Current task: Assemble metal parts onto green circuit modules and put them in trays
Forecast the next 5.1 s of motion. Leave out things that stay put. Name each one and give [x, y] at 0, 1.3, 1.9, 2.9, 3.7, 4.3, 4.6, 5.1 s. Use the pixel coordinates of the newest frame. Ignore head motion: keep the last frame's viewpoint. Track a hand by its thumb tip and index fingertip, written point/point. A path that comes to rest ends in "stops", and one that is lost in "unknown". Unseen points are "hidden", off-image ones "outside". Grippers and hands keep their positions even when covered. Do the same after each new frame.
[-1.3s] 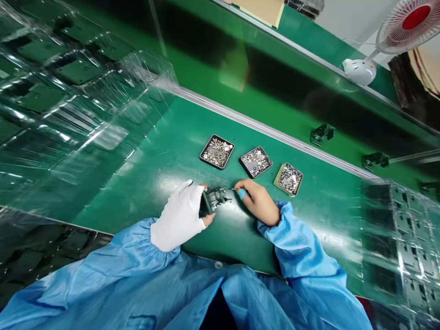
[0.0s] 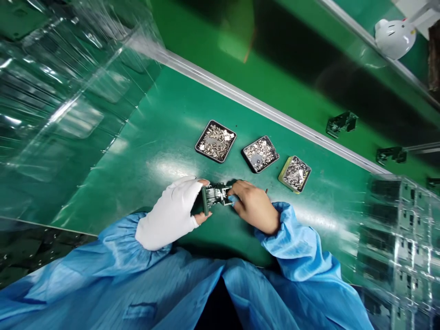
green circuit module: [216, 196] [221, 207] [225, 223] [222, 210] [225, 207] [278, 94] [286, 94] [286, 94]
thin black hex key: [229, 189] [264, 182] stops
left hand: [206, 207]/[208, 184] [209, 214]/[214, 190] [226, 207]/[220, 213] [219, 197]/[225, 188] [206, 188]/[206, 172] [210, 195]/[215, 190] [208, 198]/[224, 194] outside
right hand: [236, 199]/[229, 198] [307, 173]/[299, 171] [227, 214]/[221, 213] [228, 199]/[225, 201] [243, 197]/[239, 185] [291, 72]/[288, 84] [301, 61]/[297, 71] [206, 215]/[194, 204]

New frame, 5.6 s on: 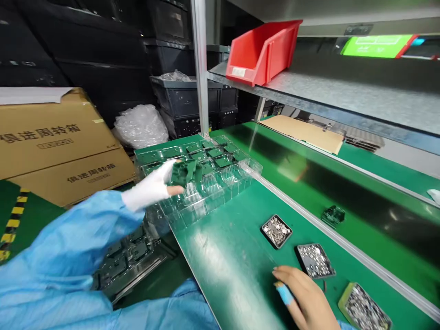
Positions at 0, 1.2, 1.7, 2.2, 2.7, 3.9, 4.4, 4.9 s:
green circuit module: [184, 172] [271, 286] [270, 287] [270, 287] [270, 287] [270, 287] [272, 290] [276, 288]
left hand: [186, 187]/[185, 166] [273, 228]/[270, 230] [285, 232]/[278, 234] [279, 229]/[274, 231] [286, 260]/[278, 253] [268, 297]/[276, 276] [268, 294]/[279, 277] [272, 281]/[276, 273]
right hand: [281, 286]/[271, 274] [277, 304]/[281, 269] [285, 243]/[284, 232] [285, 235]/[281, 230] [289, 257]/[288, 256] [283, 291]/[278, 294] [283, 287]/[279, 291] [282, 289]/[279, 290]

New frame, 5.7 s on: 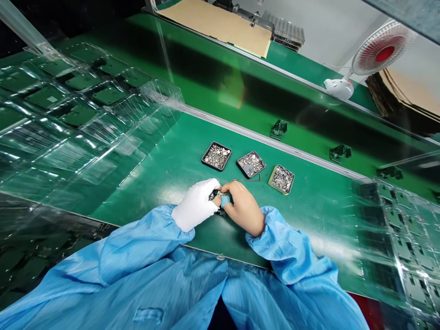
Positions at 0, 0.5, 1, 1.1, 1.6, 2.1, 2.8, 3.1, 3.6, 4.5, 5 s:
thin black hex key: [247, 181] [247, 181] [247, 181] [247, 181] [247, 181] [247, 181] [247, 181] [247, 181] [247, 181] [232, 192] [230, 190]
left hand: [218, 195]/[220, 194] [212, 186]/[213, 178] [211, 183]/[214, 181] [215, 183]/[216, 182] [214, 196]/[214, 202] [219, 206]/[224, 187] [221, 207]/[223, 190] [214, 195]/[215, 199] [215, 200]/[214, 178] [207, 208]/[208, 186] [209, 208]/[210, 188]
right hand: [229, 202]/[220, 196] [257, 168]/[251, 169] [254, 162]/[251, 164] [245, 165]/[243, 169] [221, 199]/[222, 201] [234, 194]/[233, 199] [230, 196]/[225, 194] [226, 200]/[220, 201] [238, 189]/[233, 189] [240, 200]/[232, 198] [237, 199]/[230, 199]

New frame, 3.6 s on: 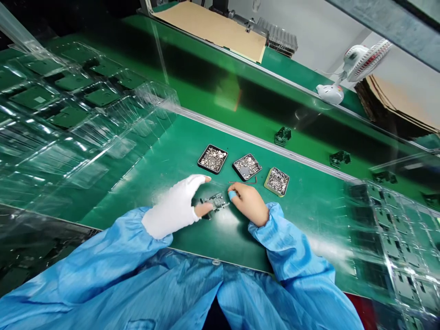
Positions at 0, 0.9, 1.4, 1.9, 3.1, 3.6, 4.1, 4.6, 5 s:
thin black hex key: [243, 183] [228, 195] [226, 193] [227, 195] [248, 188] stops
left hand: [211, 203]/[210, 181] [203, 211]/[204, 189] [205, 211]/[206, 191] [205, 209]/[206, 189] [205, 214]/[213, 191] [204, 204]/[210, 187] [221, 193]/[223, 196] [221, 193]/[217, 193] [210, 194]/[209, 200]
right hand: [235, 191]/[229, 192] [237, 202]/[229, 200] [234, 202]/[226, 202] [233, 202]/[227, 200] [285, 186]/[282, 185] [287, 181]/[282, 180] [232, 197]/[223, 192] [227, 200]/[217, 192] [223, 198]/[220, 195]

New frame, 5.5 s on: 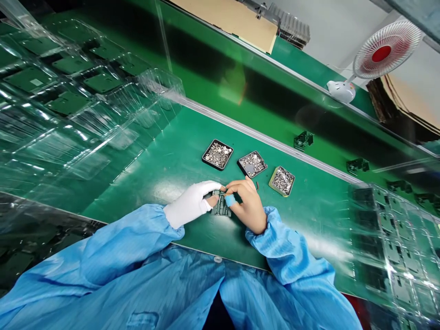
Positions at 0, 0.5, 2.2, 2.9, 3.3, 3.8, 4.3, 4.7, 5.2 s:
green circuit module: [221, 205] [220, 204] [264, 118] stops
green circuit module: hidden hidden hidden [45, 135] [213, 192] [216, 201] [219, 209] [219, 209] [216, 202]
left hand: [219, 195]/[224, 189] [220, 195]/[224, 191] [52, 155]/[84, 159] [39, 153]/[74, 128] [200, 203]/[199, 183] [214, 151]/[213, 154] [214, 142]/[213, 150] [223, 181]/[218, 187] [216, 209]/[218, 188]
right hand: [228, 194]/[226, 196] [227, 196]/[224, 198] [265, 122]/[264, 111] [240, 180]/[233, 168] [214, 199]/[217, 170] [221, 217]/[209, 186] [222, 208]/[221, 178] [223, 190]/[218, 192] [234, 194]/[231, 198]

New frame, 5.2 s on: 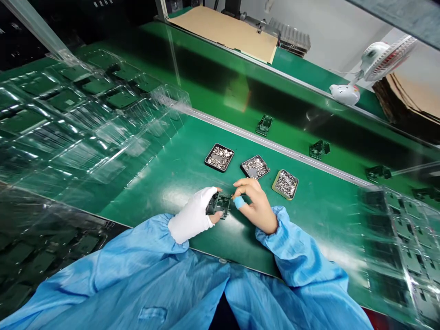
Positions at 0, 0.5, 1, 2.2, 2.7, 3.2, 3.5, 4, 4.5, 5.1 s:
left hand: [220, 211]/[222, 192] [219, 214]/[222, 197] [221, 215]/[223, 196] [220, 207]/[222, 187] [214, 195]/[215, 180] [223, 201]/[218, 207] [222, 216]/[222, 206] [222, 207]/[224, 190] [221, 208]/[224, 191] [216, 199]/[217, 201]
right hand: [237, 196]/[234, 200] [227, 204]/[225, 206] [228, 203]/[226, 205] [261, 169]/[255, 169] [260, 168]/[255, 167] [223, 205]/[221, 205] [228, 212]/[227, 216] [231, 199]/[230, 202] [231, 200]/[229, 203] [227, 203]/[222, 204]

